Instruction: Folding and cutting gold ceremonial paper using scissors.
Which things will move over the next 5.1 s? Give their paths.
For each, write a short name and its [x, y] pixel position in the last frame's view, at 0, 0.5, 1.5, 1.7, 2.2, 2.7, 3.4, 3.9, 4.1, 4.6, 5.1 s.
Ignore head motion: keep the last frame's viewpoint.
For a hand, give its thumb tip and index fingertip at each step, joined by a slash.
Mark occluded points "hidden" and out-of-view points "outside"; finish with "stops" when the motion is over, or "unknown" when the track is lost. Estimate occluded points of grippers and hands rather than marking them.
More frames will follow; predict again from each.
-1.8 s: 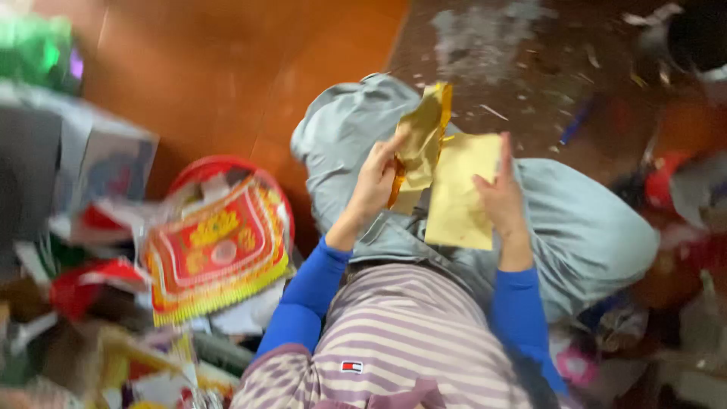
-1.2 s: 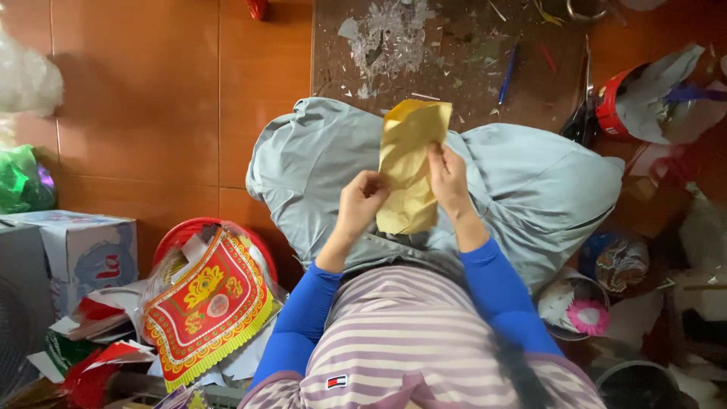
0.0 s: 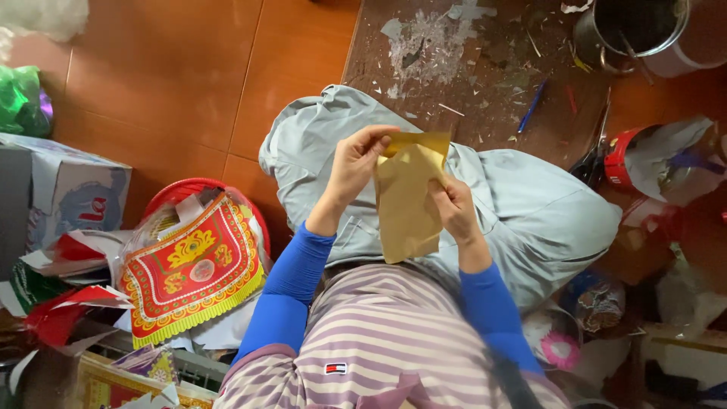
gold foil paper sheets: [410, 193] [410, 195] [422, 198] [417, 190] [396, 168] [403, 155] [404, 165] [409, 199] [420, 178] [416, 197] [418, 215]
left hand: [387, 140]/[397, 131] [400, 175]/[404, 140] [408, 158]/[413, 133] [412, 167]/[419, 155] [359, 138]/[362, 139] [355, 144]/[358, 141] [355, 148]/[359, 148] [385, 166]/[387, 158] [384, 139]/[383, 112] [394, 172]/[403, 166] [385, 192]/[397, 186]
right hand: [430, 183]/[421, 187] [430, 173]/[424, 186] [439, 155]/[438, 157] [425, 154]/[427, 154] [444, 185]/[442, 177] [445, 166]/[442, 161] [464, 155]/[462, 153] [439, 176]/[433, 152] [429, 187]/[423, 183] [439, 176]/[435, 169] [440, 194]/[433, 190]

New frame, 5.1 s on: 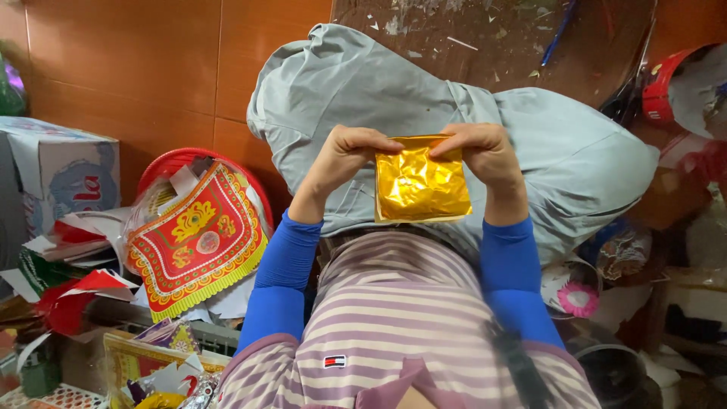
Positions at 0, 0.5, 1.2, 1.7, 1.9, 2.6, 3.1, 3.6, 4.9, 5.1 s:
gold foil paper sheets: [421, 180] [412, 170] [420, 168] [414, 101] [415, 101] [418, 113] [418, 113] [420, 120] [418, 170] [432, 169]
left hand: [383, 155]/[397, 147] [370, 157]/[388, 154] [405, 161]/[407, 159] [393, 109]/[399, 102] [395, 112]/[401, 107] [398, 113]/[404, 103] [406, 112]/[414, 104] [411, 116]/[422, 106] [409, 152]/[413, 152] [414, 154]/[412, 156]
right hand: [445, 154]/[437, 151] [451, 154]/[430, 153] [439, 142]/[413, 132] [452, 108]/[461, 96] [449, 103]/[458, 95] [450, 98]/[454, 98] [455, 94]/[460, 70] [445, 100]/[444, 82] [418, 145]/[420, 140] [440, 139]/[445, 135]

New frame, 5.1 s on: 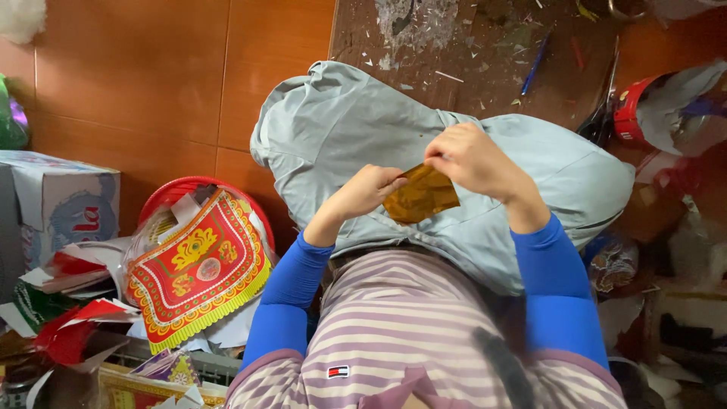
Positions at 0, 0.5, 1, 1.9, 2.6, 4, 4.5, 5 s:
gold foil paper sheets: [421, 194] [416, 139] [417, 193] [423, 195] [415, 198] [415, 192] [422, 144] [399, 113]
small translucent amber plastic box: [649, 210] [649, 210] [649, 210] [649, 210] [649, 210] [649, 210] [666, 218] [685, 157]
left hand: [404, 181]/[403, 183] [385, 142]/[399, 141] [382, 189]/[400, 176] [375, 191]/[394, 178] [406, 185]/[414, 175] [391, 175]/[394, 173] [406, 146]/[410, 142] [385, 128]/[386, 119]
right hand: [428, 167]/[431, 163] [433, 146]/[431, 135] [445, 180]/[439, 169] [460, 191]/[441, 180] [454, 189]/[435, 187] [447, 187]/[444, 183] [632, 226]/[644, 216] [656, 192]/[662, 180]

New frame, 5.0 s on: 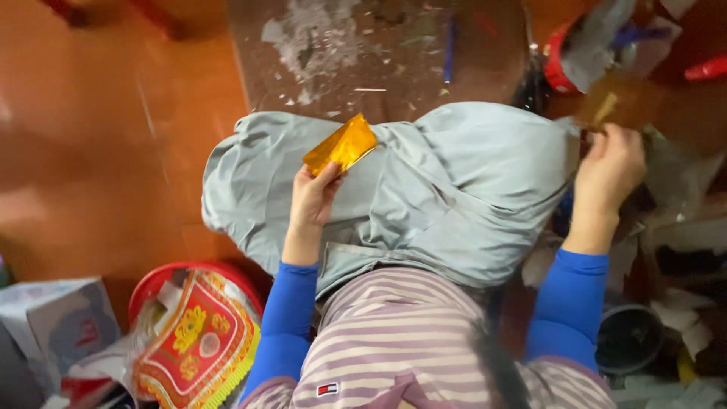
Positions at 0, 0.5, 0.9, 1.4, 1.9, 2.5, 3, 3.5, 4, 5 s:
gold foil paper sheets: [342, 147] [314, 154] [319, 149] [302, 158] [312, 163] [328, 146] [297, 165] [282, 178] [274, 192] [211, 183]
red-handled scissors: [635, 119] [635, 119] [635, 119] [635, 119] [620, 129] [627, 129] [557, 170] [454, 232] [350, 223] [276, 186]
small translucent amber plastic box: [619, 102] [398, 59] [391, 58] stops
left hand: [333, 164]/[332, 155] [310, 172]/[310, 161] [319, 166]/[317, 153] [306, 177]/[306, 169] [317, 178]/[316, 168] [338, 152]/[338, 140] [306, 172]/[304, 159] [294, 186]/[287, 170] [288, 200]/[279, 184] [225, 188]/[220, 177]
right hand: [603, 143]/[605, 130] [408, 84]/[400, 64] [543, 114]/[555, 108] [616, 130]/[627, 133] [645, 122]/[645, 126] [644, 118]/[637, 117] [645, 149]/[641, 145] [452, 209]/[430, 209] [334, 256]/[333, 230] [260, 206]/[262, 200]

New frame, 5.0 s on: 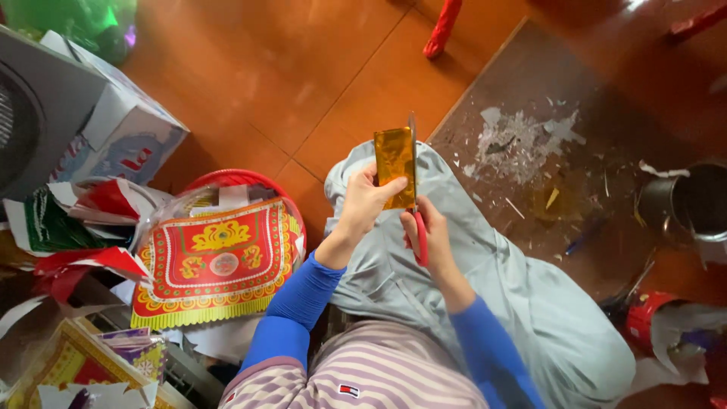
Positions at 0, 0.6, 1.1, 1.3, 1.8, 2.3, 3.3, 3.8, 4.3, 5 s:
gold foil paper sheets: [395, 167] [411, 186] [432, 189] [411, 187] [398, 183] [401, 187] [392, 160] [386, 117] [433, 156] [439, 176]
red-handled scissors: [417, 207] [462, 141] [495, 191] [474, 195] [435, 252] [437, 250] [428, 218] [415, 149] [488, 159] [605, 260]
left hand: [403, 180]/[405, 169] [404, 199]/[409, 189] [391, 175]/[393, 162] [426, 195]/[427, 178] [410, 180]/[414, 180] [414, 182]/[416, 183] [403, 153]/[407, 150] [396, 112]/[397, 111] [435, 151]/[432, 143] [454, 186]/[452, 173]
right hand: [402, 212]/[403, 207] [434, 174]/[445, 150] [448, 211]/[468, 198] [434, 210]/[456, 200] [422, 272]/[423, 248] [420, 273]/[424, 249] [415, 235]/[418, 222] [403, 161]/[402, 161] [455, 174]/[474, 159] [596, 266]/[607, 271]

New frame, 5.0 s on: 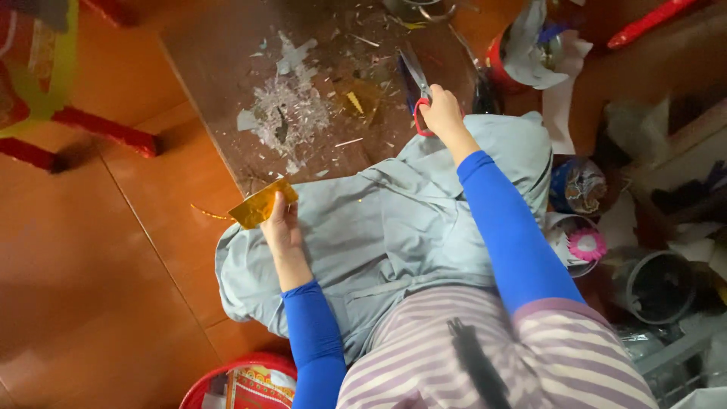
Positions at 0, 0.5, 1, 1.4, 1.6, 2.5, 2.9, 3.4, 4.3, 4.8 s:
gold foil paper sheets: [264, 203] [264, 213] [240, 223] [204, 263] [196, 273] [172, 260] [205, 241] [261, 198] [269, 182] [269, 187]
black-handled pinking shears: [480, 80] [477, 71] [418, 121] [276, 259] [262, 263] [233, 245] [254, 198] [350, 104] [331, 192] [323, 196]
left hand: [279, 195]/[269, 187] [279, 204]/[269, 199] [251, 212]/[242, 207] [212, 245]/[209, 241] [202, 256]/[197, 252] [176, 243]/[174, 242] [211, 224]/[211, 223] [277, 186]/[270, 182] [282, 171]/[280, 169] [286, 173]/[281, 170]
right hand: [422, 102]/[432, 95] [481, 103]/[489, 74] [417, 164]/[414, 129] [289, 301]/[263, 262] [274, 307]/[248, 264] [239, 278]/[232, 254] [264, 231]/[256, 193] [376, 115]/[351, 95] [335, 221]/[325, 191] [328, 233]/[320, 191]

